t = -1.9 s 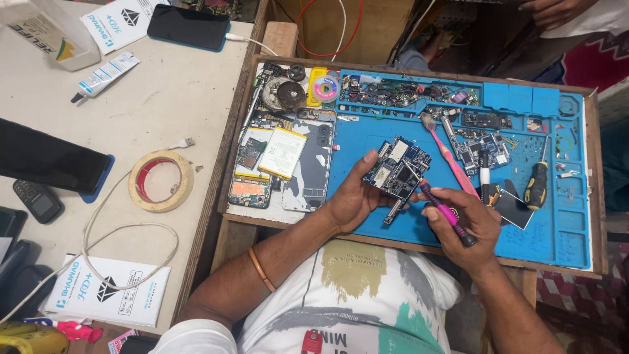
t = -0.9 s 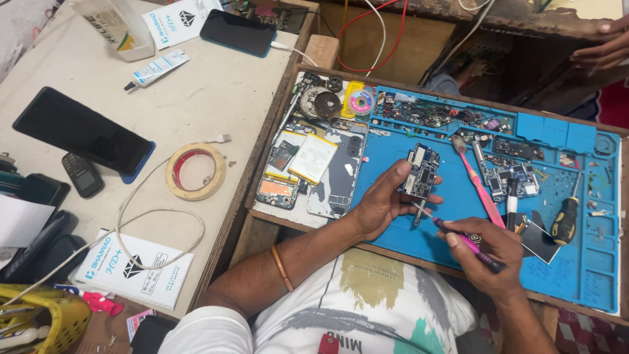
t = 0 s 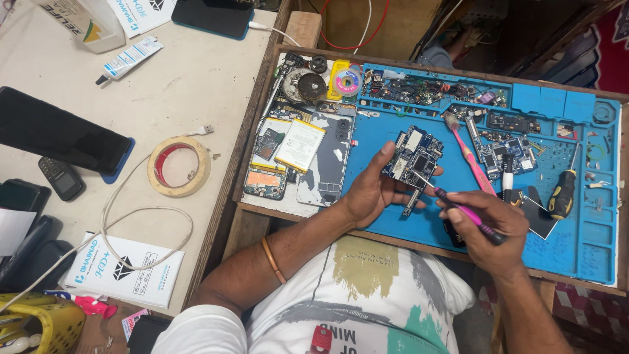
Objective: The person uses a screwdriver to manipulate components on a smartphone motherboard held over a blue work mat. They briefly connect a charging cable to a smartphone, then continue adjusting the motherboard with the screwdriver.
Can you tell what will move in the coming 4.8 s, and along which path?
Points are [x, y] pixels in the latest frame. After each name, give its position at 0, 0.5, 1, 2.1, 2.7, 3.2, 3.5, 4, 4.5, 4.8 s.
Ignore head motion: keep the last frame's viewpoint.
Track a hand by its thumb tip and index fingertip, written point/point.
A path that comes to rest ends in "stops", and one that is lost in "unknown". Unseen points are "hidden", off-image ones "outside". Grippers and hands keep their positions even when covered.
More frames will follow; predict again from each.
blue circuit motherboard: [414, 159] [413, 159] [406, 155] [412, 158] [416, 160] [424, 166] [416, 164] [425, 168] [417, 168] [412, 165]
pink and black screwdriver: [466, 211] [473, 212] [481, 208] [488, 210] [474, 211] [483, 212] [470, 216] [485, 214] [484, 212] [500, 203]
left hand: [385, 141]/[429, 151] [382, 137]/[432, 152] [375, 136]/[427, 150] [380, 139]/[430, 151] [386, 143]/[433, 154] [395, 150]/[437, 162] [390, 148]/[432, 159] [405, 157]/[434, 159] [411, 165]/[422, 133] [408, 161]/[420, 134]
right hand: [456, 210]/[454, 196] [462, 210]/[459, 197] [470, 205]/[466, 196] [477, 206]/[472, 200] [462, 210]/[459, 196] [469, 210]/[466, 193] [457, 212]/[455, 199] [469, 209]/[464, 196] [472, 206]/[463, 197] [490, 199]/[475, 190]

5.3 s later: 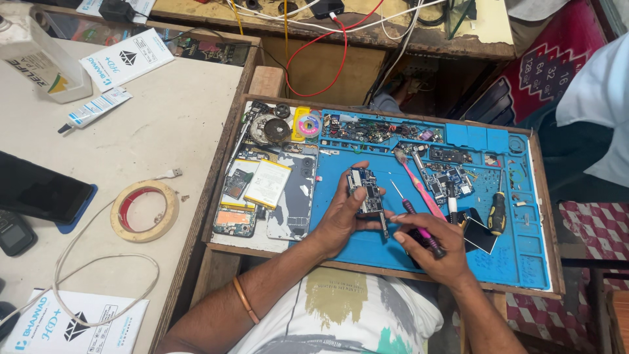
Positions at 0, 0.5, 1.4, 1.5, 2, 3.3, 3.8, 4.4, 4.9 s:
blue circuit motherboard: [365, 192] [374, 197] [372, 198] [371, 198] [373, 200] [372, 200] [365, 184] [375, 189] [386, 200]
pink and black screwdriver: [420, 228] [414, 230] [581, 219] [573, 218] [561, 218] [555, 217] [521, 232] [418, 217] [419, 222]
left hand: [359, 189]/[365, 165] [369, 197]/[376, 169] [374, 203]/[378, 170] [375, 205]/[379, 170] [384, 215]/[381, 175] [360, 190]/[377, 171] [343, 172]/[369, 174] [357, 181]/[372, 179] [369, 191]/[381, 191]
right hand: [398, 236]/[399, 218] [393, 238]/[391, 221] [574, 213]/[572, 207] [567, 213]/[567, 208] [548, 208]/[554, 208] [544, 206]/[552, 203] [506, 219]/[505, 206] [406, 213]/[406, 199] [404, 216]/[408, 209]

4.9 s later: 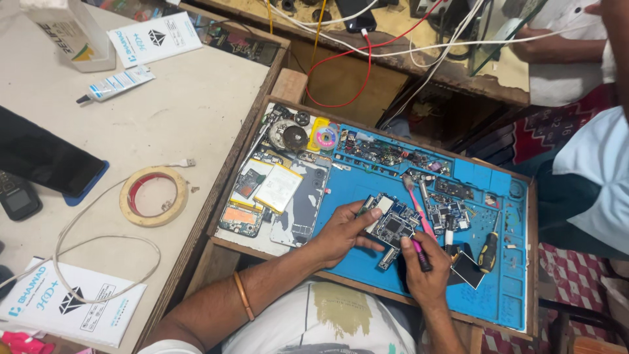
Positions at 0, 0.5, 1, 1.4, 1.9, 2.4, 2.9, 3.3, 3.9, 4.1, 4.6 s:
left hand: [377, 211]/[387, 212] [386, 224]/[389, 215] [392, 231]/[392, 227] [389, 225]/[384, 205] [384, 220]/[378, 187] stops
right hand: [405, 239]/[409, 233] [404, 236]/[405, 227] [407, 234]/[406, 227] [404, 238]/[400, 232] [401, 240]/[401, 237] [401, 239]/[401, 241] stops

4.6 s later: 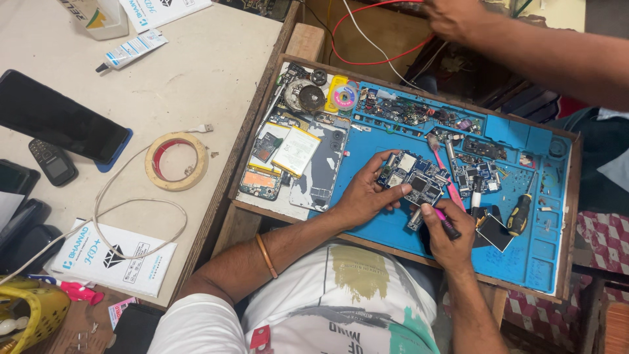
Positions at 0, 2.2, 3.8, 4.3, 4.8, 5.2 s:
white screen protector box: [165, 9] [157, 20] [173, 16] stops
left hand: [407, 189]/[402, 153] outside unknown

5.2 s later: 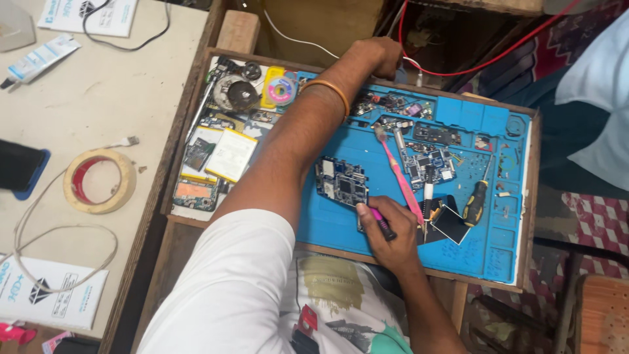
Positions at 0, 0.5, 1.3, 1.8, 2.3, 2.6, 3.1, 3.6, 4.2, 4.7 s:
blue circuit motherboard: [342, 182] [342, 184] [350, 185] [342, 187] [345, 192] [341, 188] [323, 192] [355, 190] [363, 184] [371, 185]
pink and black screwdriver: [377, 216] [377, 219] [380, 217] [381, 222] [383, 223] [379, 221] [362, 222] [392, 229] [398, 221] [411, 226]
white charging cable: [310, 44] [312, 39] [295, 41] [278, 22] [283, 23] [285, 7] outside [226, 24] stops
left hand: [389, 80]/[392, 69] [397, 82]/[396, 66] [389, 86]/[382, 79] [354, 65]/[352, 59] [371, 83]/[374, 86] [384, 87]/[383, 91] [273, 37]/[269, 9] [336, 141]/[340, 110] [347, 160]/[349, 143] [355, 222]/[366, 148]
right hand: [360, 207]/[365, 206] [359, 209]/[363, 208] [363, 206]/[367, 207] [364, 211]/[369, 210] [365, 215]/[370, 208] [360, 212]/[370, 204] [347, 217]/[351, 216] [375, 216]/[369, 215] [385, 208]/[378, 209] [398, 207]/[386, 208]

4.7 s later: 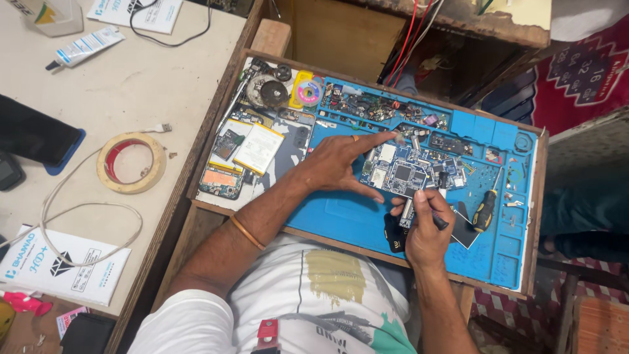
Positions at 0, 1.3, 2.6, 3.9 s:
blue circuit motherboard: [395, 170] [389, 147] [389, 146] [385, 151]
pink and black screwdriver: [432, 213] [425, 204] [419, 208] [417, 211]
left hand: [379, 205]/[394, 132] [384, 178]/[377, 114] [385, 177]/[378, 112] [380, 182]/[375, 119]
right hand: [420, 194]/[408, 197] [412, 193]/[405, 194] [403, 196]/[401, 196] [405, 201]/[394, 195]

